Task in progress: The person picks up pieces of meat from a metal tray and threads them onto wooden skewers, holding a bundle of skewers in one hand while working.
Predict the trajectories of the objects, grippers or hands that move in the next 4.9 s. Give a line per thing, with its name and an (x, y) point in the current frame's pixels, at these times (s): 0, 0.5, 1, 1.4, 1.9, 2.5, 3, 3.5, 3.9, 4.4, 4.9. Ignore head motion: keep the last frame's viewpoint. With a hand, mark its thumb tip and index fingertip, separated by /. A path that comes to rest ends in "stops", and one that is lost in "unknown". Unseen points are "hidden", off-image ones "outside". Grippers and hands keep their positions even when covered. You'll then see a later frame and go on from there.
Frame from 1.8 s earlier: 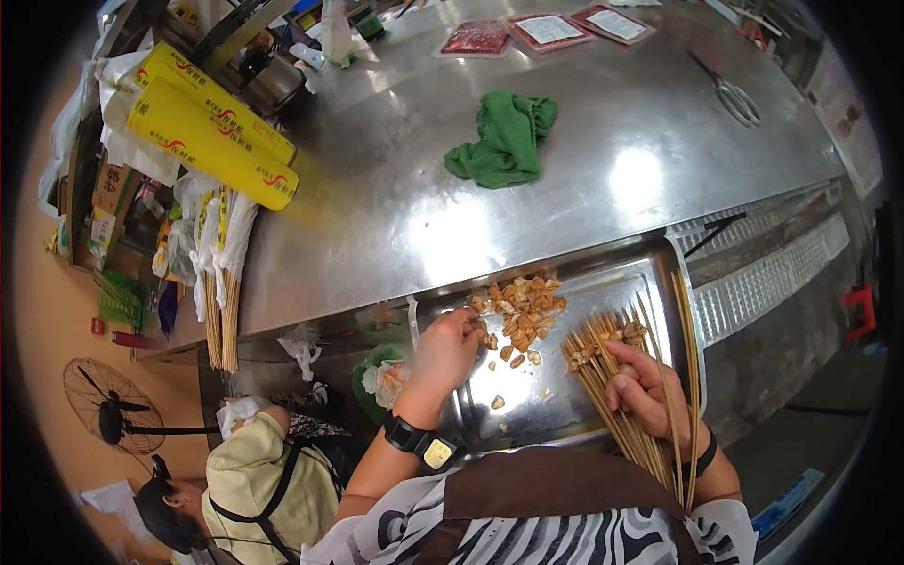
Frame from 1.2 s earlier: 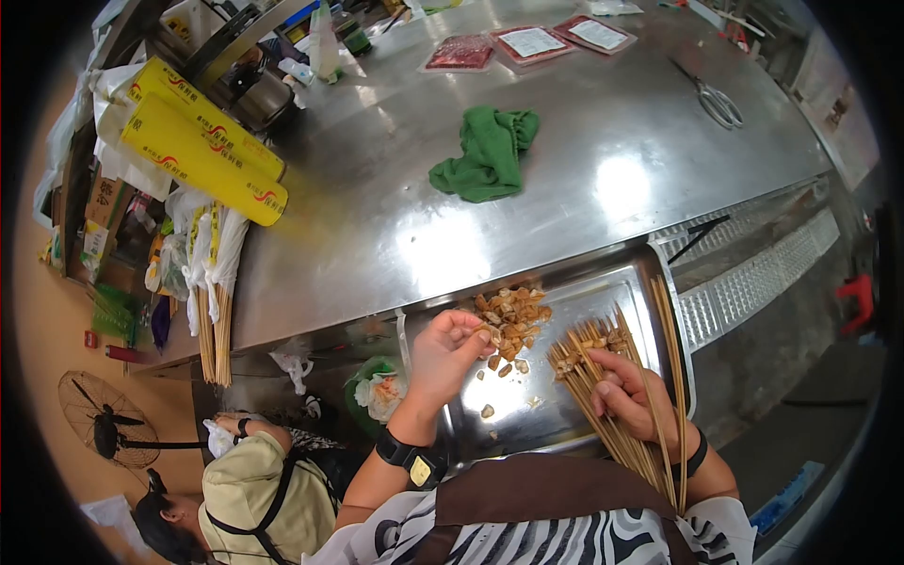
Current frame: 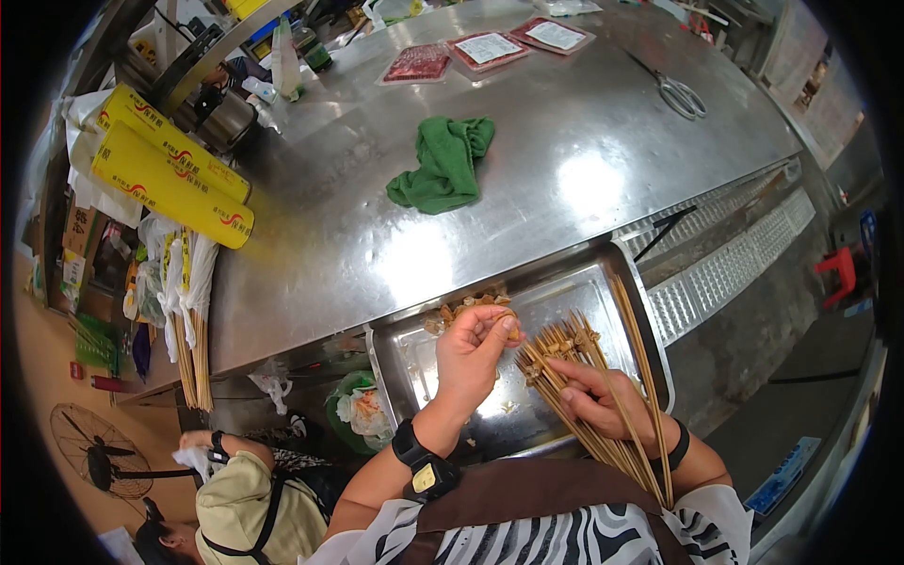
small piece of marinated meat: (511, 325) (515, 327) (523, 333) (543, 340) (521, 323) (516, 334) (513, 325) (522, 336) (522, 328) (528, 331) (549, 341)
left hand: (509, 322)/(510, 314) (518, 328)/(517, 317) (520, 335)/(516, 324) (536, 346)/(538, 337) (515, 323)/(519, 311) (514, 332)/(517, 318) (511, 325)/(508, 309) (518, 326)/(523, 313) (517, 324)/(516, 311) (523, 333)/(522, 316) (533, 343)/(537, 334)

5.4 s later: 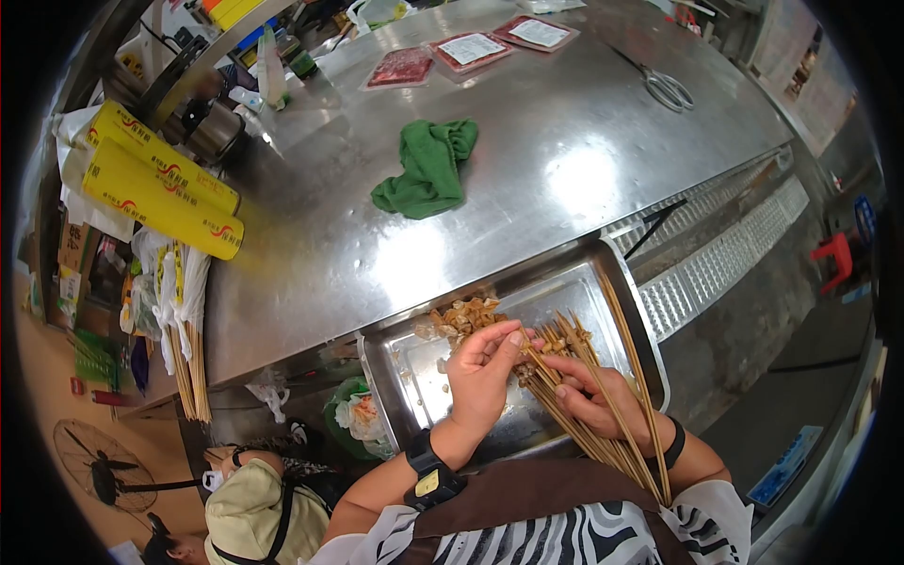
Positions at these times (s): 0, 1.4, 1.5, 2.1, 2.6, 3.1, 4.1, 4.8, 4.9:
bundle of wooden skewers: (596, 404) (592, 407) (592, 406) (593, 413) (589, 413) (578, 412) (587, 415) stops
small piece of marinated meat: (523, 340) (542, 370) (543, 371) hidden hidden hidden hidden hidden hidden
small piece of marinated meat: hidden hidden hidden hidden hidden hidden (476, 359) (504, 344) (508, 346)
left hand: (516, 340)/(518, 324) (531, 357)/(542, 356) (532, 359)/(542, 358) (526, 348)/(522, 322) (527, 351)/(530, 321) (512, 347)/(514, 317) (473, 366)/(480, 350) (495, 343)/(502, 331) (498, 342)/(507, 332)
right hand: (562, 393)/(545, 357) (560, 393)/(569, 384) (560, 394)/(569, 386) (556, 412)/(539, 411) (575, 382)/(562, 382) (564, 392)/(550, 372) (561, 405)/(546, 370) stops

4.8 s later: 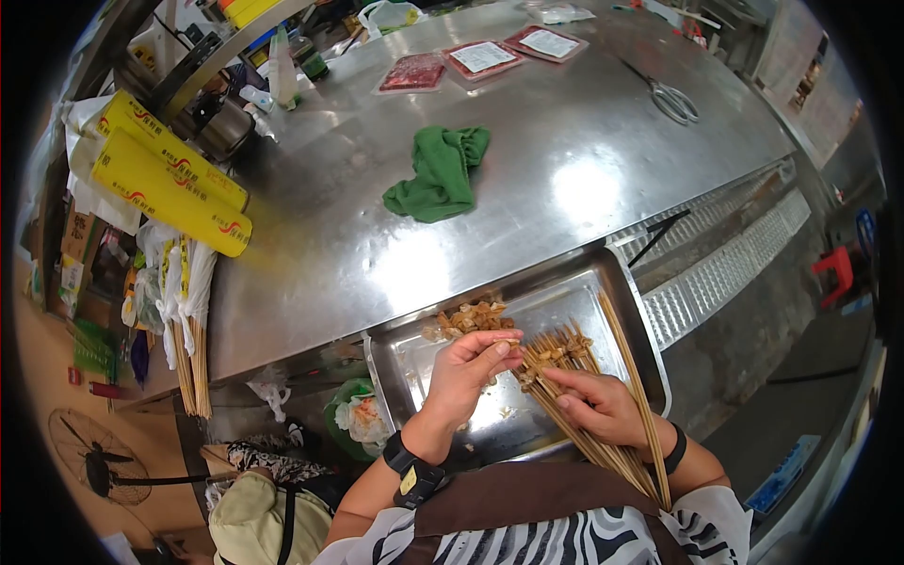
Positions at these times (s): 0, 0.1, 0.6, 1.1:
small piece of marinated meat: (511, 346) (516, 348) (521, 353) (528, 357)

